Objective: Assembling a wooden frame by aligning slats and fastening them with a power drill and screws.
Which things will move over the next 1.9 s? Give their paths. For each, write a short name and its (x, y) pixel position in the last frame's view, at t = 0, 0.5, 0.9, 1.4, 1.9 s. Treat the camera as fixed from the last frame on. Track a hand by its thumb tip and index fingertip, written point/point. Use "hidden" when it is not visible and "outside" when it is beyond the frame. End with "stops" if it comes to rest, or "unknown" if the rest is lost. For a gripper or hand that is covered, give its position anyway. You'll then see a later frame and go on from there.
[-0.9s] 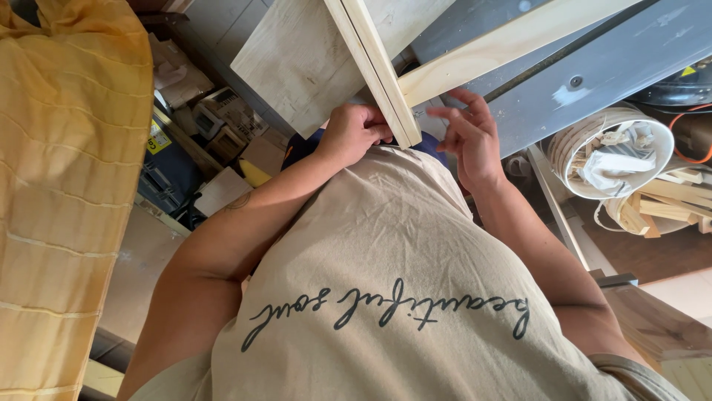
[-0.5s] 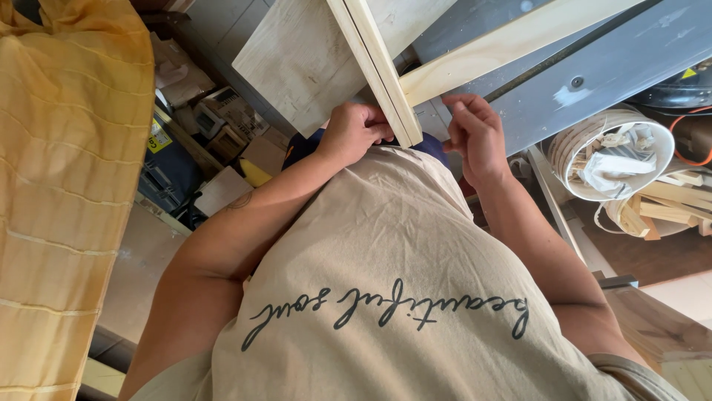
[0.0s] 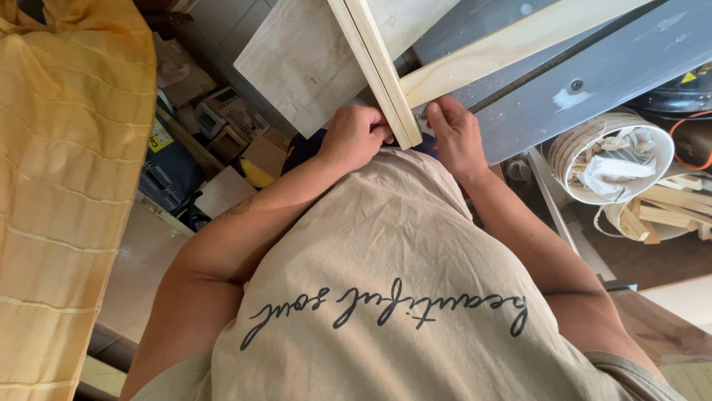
left hand: (398, 129)/(393, 138) (394, 128)/(396, 139) (392, 129)/(390, 140) (383, 130)/(381, 140) (387, 133)/(388, 141)
right hand: (435, 103)/(423, 116) (448, 114)/(445, 92) (417, 111)/(417, 109) (407, 106)/(405, 120) (411, 113)/(410, 123)

